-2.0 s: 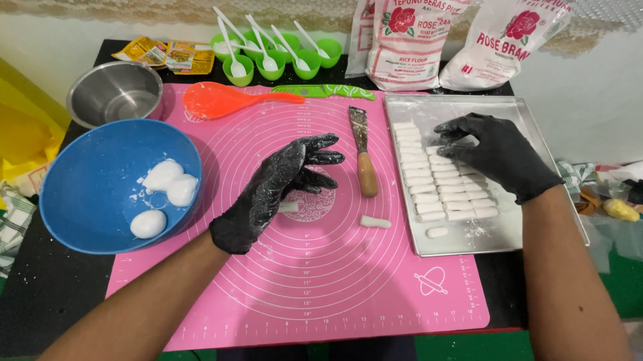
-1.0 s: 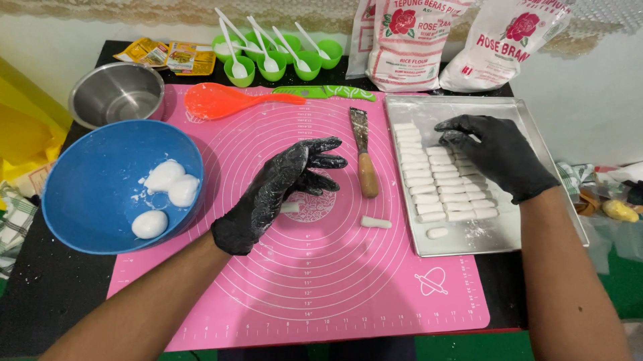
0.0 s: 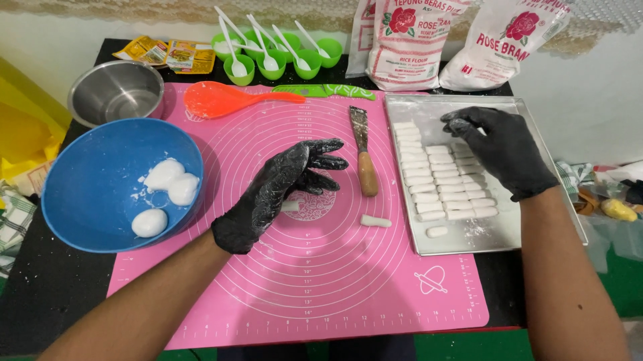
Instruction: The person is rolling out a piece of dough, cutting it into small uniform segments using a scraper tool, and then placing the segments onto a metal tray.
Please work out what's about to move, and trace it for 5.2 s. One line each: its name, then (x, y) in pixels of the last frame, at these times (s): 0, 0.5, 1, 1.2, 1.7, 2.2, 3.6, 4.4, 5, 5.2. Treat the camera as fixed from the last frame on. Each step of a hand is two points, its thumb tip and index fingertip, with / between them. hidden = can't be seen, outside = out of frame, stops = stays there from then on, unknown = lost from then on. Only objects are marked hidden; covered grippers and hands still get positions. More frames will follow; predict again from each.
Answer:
wooden-handled metal scraper: (363, 152) (363, 152) (351, 158) (330, 148) (272, 129) (292, 128) (279, 143) (269, 147) (270, 173) (276, 189)
small white dough segment: (289, 207) (289, 207) (289, 207) (289, 207) (289, 207) (289, 207) (289, 207) (289, 207) (300, 229) (321, 242)
left hand: (307, 146)/(340, 143) (277, 127)/(297, 113) (247, 110)/(254, 86) (249, 110)/(260, 89) (284, 126)/(282, 104) (296, 133)/(292, 112) (296, 140)/(290, 117) (271, 126)/(276, 104) (244, 129)/(260, 102) (230, 127)/(248, 97)
right hand: (456, 124)/(447, 120) (433, 131)/(429, 121) (374, 162)/(347, 156) (341, 151)/(332, 139) (271, 142)/(274, 114) (291, 143)/(302, 133) (290, 165)/(296, 145) (282, 167)/(289, 151) (290, 199)/(287, 166) (311, 214)/(292, 186)

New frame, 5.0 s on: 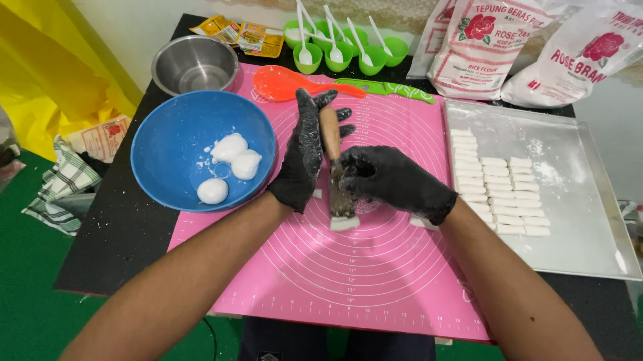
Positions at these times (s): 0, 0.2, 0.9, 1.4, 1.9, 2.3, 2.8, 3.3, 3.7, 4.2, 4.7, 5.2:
wooden-handled metal scraper: (336, 163) (340, 180) (414, 74) (419, 77) (399, 103) (398, 105) (393, 119) (399, 139) stops
small white dough segment: (345, 223) (363, 238) (370, 139) (370, 133) (362, 128) (362, 128) (361, 123) (366, 120) (377, 119) stops
left hand: (310, 118)/(325, 93) (297, 114)/(313, 87) (358, 112)/(376, 136) (354, 112)/(371, 135) (343, 108)/(366, 129) (343, 107)/(365, 128) (338, 105)/(364, 123) (335, 104)/(369, 120) (333, 105)/(378, 115) (336, 106)/(385, 114) (348, 113)/(385, 113) (348, 112)/(382, 117)
right hand: (340, 192)/(339, 160) (358, 210)/(343, 180) (397, 102)/(409, 84) (401, 101)/(415, 94) (382, 117)/(403, 111) (387, 116)/(408, 112) (400, 136)/(400, 126) (394, 104)/(396, 105) (368, 130)/(381, 104) (368, 130)/(381, 106) (372, 129)/(382, 107) (373, 133)/(384, 112)

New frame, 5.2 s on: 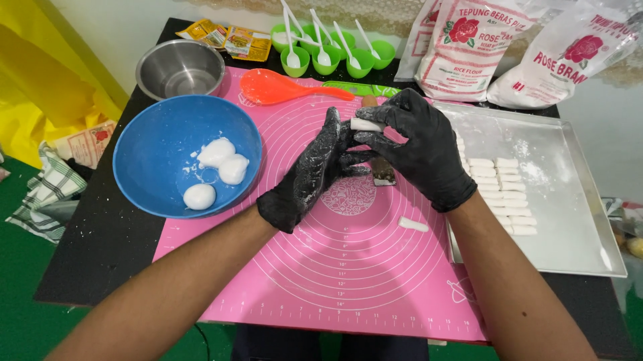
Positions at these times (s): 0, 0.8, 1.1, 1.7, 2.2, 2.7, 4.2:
small white dough segment: (366, 124) (482, 123) (490, 146) (480, 152) stops
left hand: (337, 115)/(371, 120) (327, 112)/(358, 108) (324, 112)/(353, 109) (327, 115)/(354, 112) (326, 115)/(356, 114) (328, 117)/(358, 114) (329, 118)/(360, 119)
right hand: (362, 136)/(373, 114) (473, 133)/(479, 117) (482, 158)/(482, 142) (479, 161)/(476, 147) (477, 165)/(475, 146) (482, 156)/(477, 147) (490, 148)/(482, 148)

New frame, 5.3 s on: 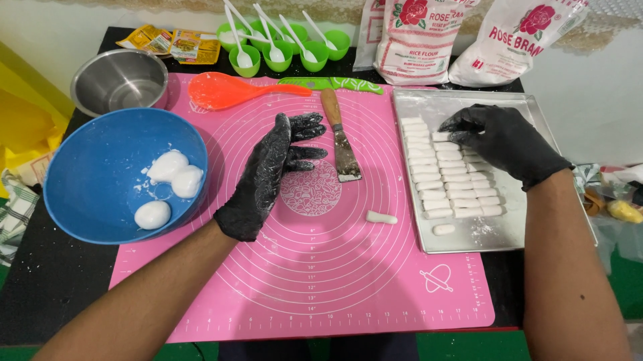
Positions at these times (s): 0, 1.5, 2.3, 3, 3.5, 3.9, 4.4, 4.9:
left hand: (280, 119)/(314, 118) (282, 122)/(317, 121) (284, 122)/(319, 123) (285, 124)/(320, 125) (288, 123)/(321, 127) stops
right hand: (456, 137)/(445, 130) (459, 128)/(445, 121) (449, 129)/(438, 124) (451, 131)/(436, 128) (447, 130)/(437, 124) (445, 128)/(435, 124) (440, 130)/(432, 125) (457, 122)/(444, 113)

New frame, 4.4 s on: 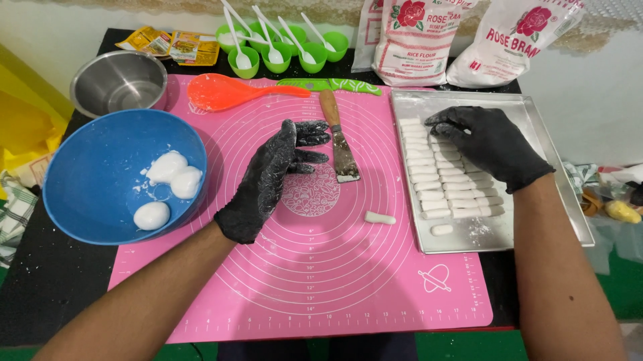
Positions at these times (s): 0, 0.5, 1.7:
left hand: (288, 125)/(321, 130) (288, 126)/(322, 130) (250, 103)/(285, 93)
right hand: (439, 131)/(431, 126) (456, 123)/(442, 114) (360, 156)/(352, 144)

